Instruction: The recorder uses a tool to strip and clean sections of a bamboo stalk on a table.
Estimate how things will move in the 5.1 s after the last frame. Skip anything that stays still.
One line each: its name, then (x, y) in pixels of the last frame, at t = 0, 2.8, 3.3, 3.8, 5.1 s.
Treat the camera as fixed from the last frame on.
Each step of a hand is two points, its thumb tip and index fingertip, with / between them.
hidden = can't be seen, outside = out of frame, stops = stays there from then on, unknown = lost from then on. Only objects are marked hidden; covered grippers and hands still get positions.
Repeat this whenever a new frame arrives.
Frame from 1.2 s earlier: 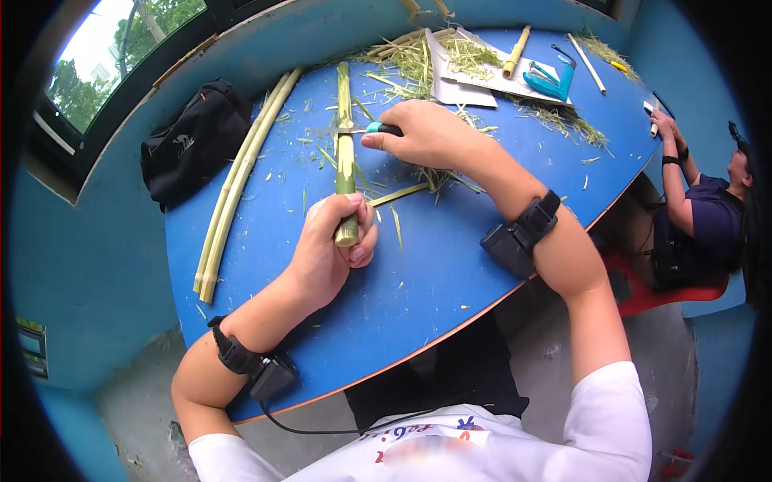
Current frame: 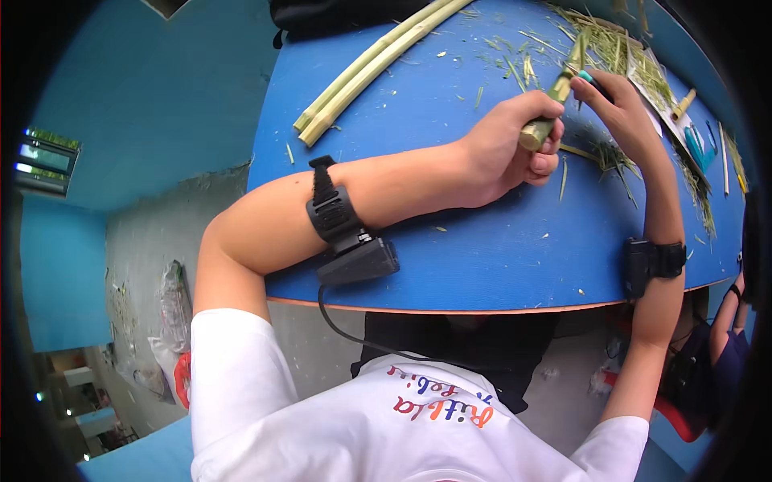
green partly peeled bamboo stalk: (560, 92) hidden hidden (560, 119) (547, 62)
left hand: (560, 107)/(557, 138) (560, 42)/(557, 93) (565, 58)/(552, 110) (593, 81)/(586, 122) (531, 57)/(511, 96)

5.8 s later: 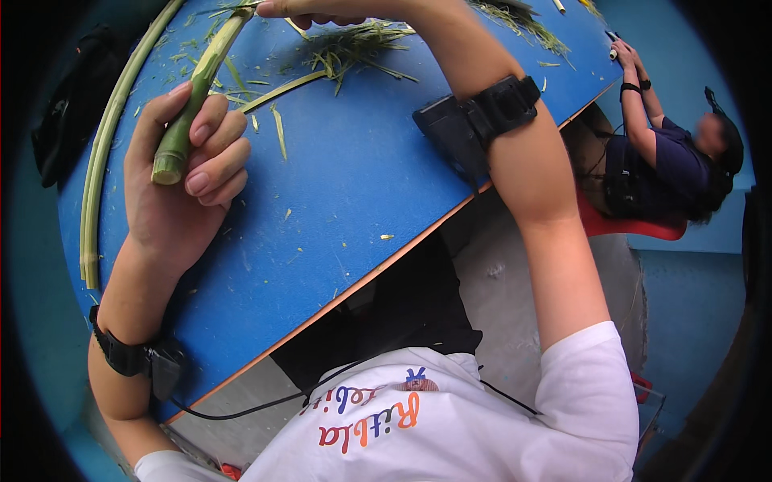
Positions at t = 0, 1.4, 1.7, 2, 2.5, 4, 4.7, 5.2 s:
green partly peeled bamboo stalk: hidden (229, 41) (245, 40) (242, 36) (219, 47) (215, 43) (206, 54) (227, 45)
teal and black utility knife: hidden (299, 15) (307, 36) (314, 39) (271, 16) (283, 27) (306, 4) (291, 19)
right hand: outside (281, 39)/(327, 22) (327, 40)/(335, 34) (328, 44)/(341, 40) (290, 22)/(299, 20) (306, 29)/(312, 26) (316, 8)/(331, 1) (299, 22)/(309, 18)

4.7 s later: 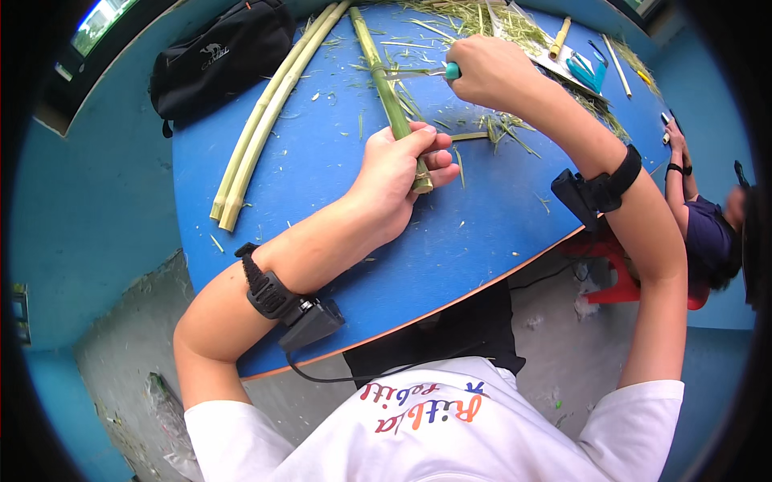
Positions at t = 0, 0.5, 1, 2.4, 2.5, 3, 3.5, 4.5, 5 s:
green partly peeled bamboo stalk: (385, 90) (408, 93) (389, 84) (407, 97) (405, 99) (412, 97) (405, 98) (416, 87) (425, 87)
teal and black utility knife: (452, 71) (431, 75) (433, 60) (451, 72) (445, 81) (436, 81) (431, 65) (409, 94) (416, 99)
left hand: (435, 125)/(433, 133) (439, 128)/(428, 147) (414, 114)/(411, 133) (422, 130)/(423, 142) (421, 129)/(421, 142) (433, 139)/(424, 146) (420, 149)/(419, 145) (448, 153)/(430, 145) (458, 169)/(441, 159)
right hand: (461, 79)/(470, 74) (439, 81)/(444, 78) (407, 73)/(408, 56) (443, 82)/(469, 81) (434, 91)/(462, 90) (432, 89)/(446, 88) (406, 83)/(425, 86) (431, 41)/(442, 70) (432, 42)/(444, 74)

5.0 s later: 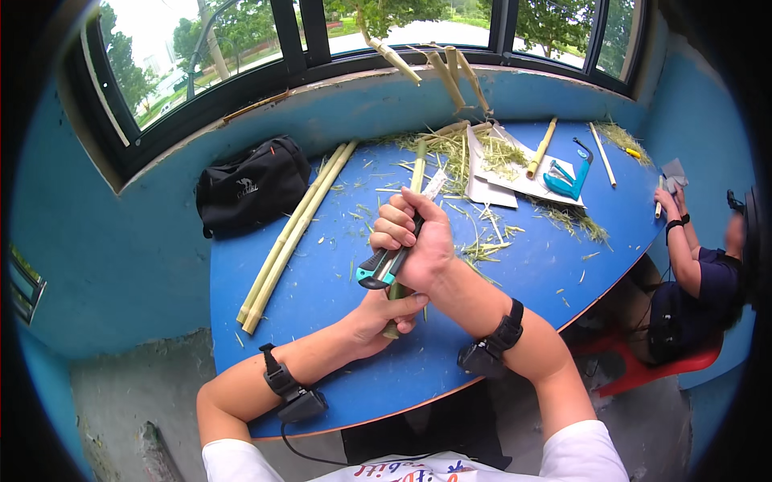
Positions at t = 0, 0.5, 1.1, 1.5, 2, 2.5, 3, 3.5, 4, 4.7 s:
green partly peeled bamboo stalk: (407, 229) (402, 221) (391, 233) (391, 234) (388, 234) (389, 234) (389, 234) (390, 235) (384, 233) (378, 230)
teal and black utility knife: (398, 241) (430, 210) (424, 207) (473, 190) (447, 176) (428, 209) (426, 208) (421, 202) (409, 222) (390, 234)
left hand: (432, 299)/(421, 290) (422, 295)/(418, 273) (406, 286)/(410, 268) (406, 288)/(411, 267) (404, 288)/(409, 268) (402, 284)/(413, 269) (402, 284)/(414, 269) (405, 279)/(414, 270) (392, 267)/(395, 260) (376, 269)/(382, 264)
right hand: (410, 189)/(421, 216) (446, 157)/(455, 185) (418, 216)/(428, 216) (504, 166)/(509, 179) (438, 183)/(443, 186) (423, 226)/(430, 204) (411, 215)/(438, 222) (410, 211)/(441, 217) (396, 230)/(420, 226) (379, 245)/(408, 242)

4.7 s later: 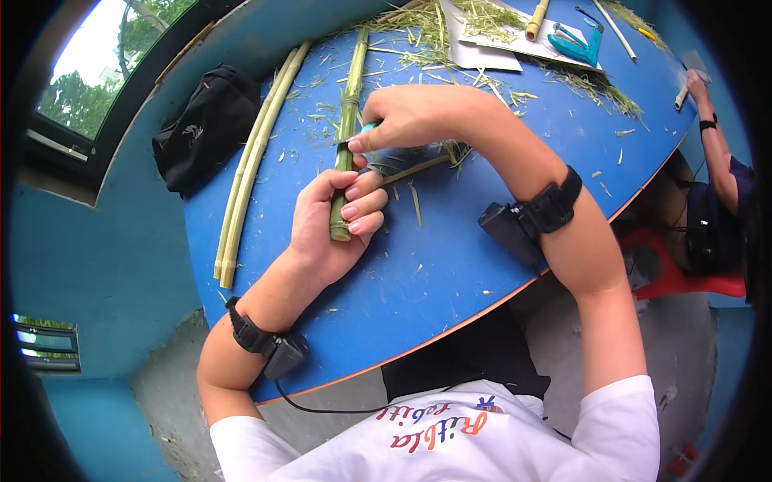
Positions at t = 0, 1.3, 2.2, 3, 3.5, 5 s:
green partly peeled bamboo stalk: (347, 127) (355, 125) (351, 126) (368, 132) (367, 149) (346, 147)
teal and black utility knife: (369, 128) (395, 116) (377, 108) (414, 86) (408, 102) (382, 114)
left hand: (356, 173)/(363, 165) (379, 153)/(377, 166) (384, 154)/(371, 170) (367, 168)/(396, 160) (365, 162)/(389, 169) (349, 154)/(360, 169)
right hand: (356, 143)/(395, 132) (389, 135)/(422, 121) (401, 108)/(407, 103) (425, 96)/(433, 90) (409, 112)/(424, 102) (403, 121)/(408, 115)

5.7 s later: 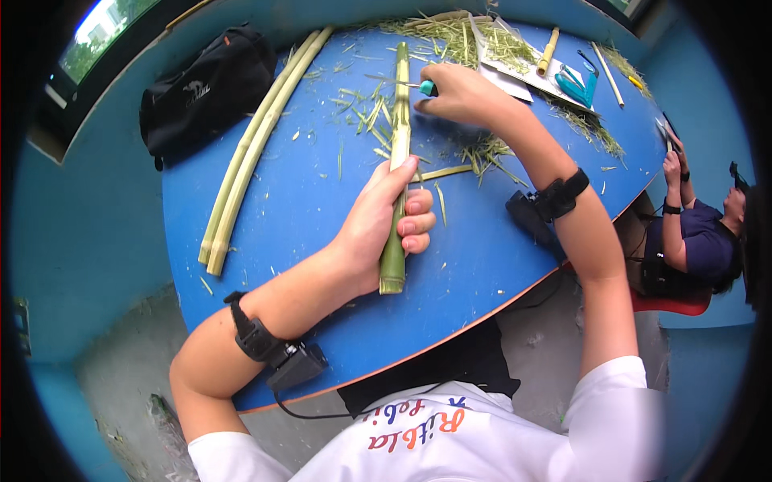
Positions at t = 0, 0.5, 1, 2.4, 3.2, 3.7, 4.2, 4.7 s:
green partly peeled bamboo stalk: (399, 147) (374, 155) (367, 183) (366, 183) (386, 202) (366, 203) stops
teal and black utility knife: (427, 88) (404, 106) (393, 115) (416, 83) (423, 87) (420, 88) (416, 89) (447, 77)
left hand: (410, 163)/(427, 169) (358, 164)/(396, 180) (361, 157)/(395, 181) (359, 162)/(389, 180) (393, 208)/(353, 227) (372, 183)/(381, 148) (373, 181)/(371, 149) (376, 191)/(372, 158)
right hand: (420, 106)/(434, 90) (393, 111)/(411, 105) (388, 118)/(404, 117) (401, 85)/(425, 87) (410, 89)/(425, 91) (439, 75)/(467, 88) (432, 67)/(456, 75) (463, 60)/(486, 71)

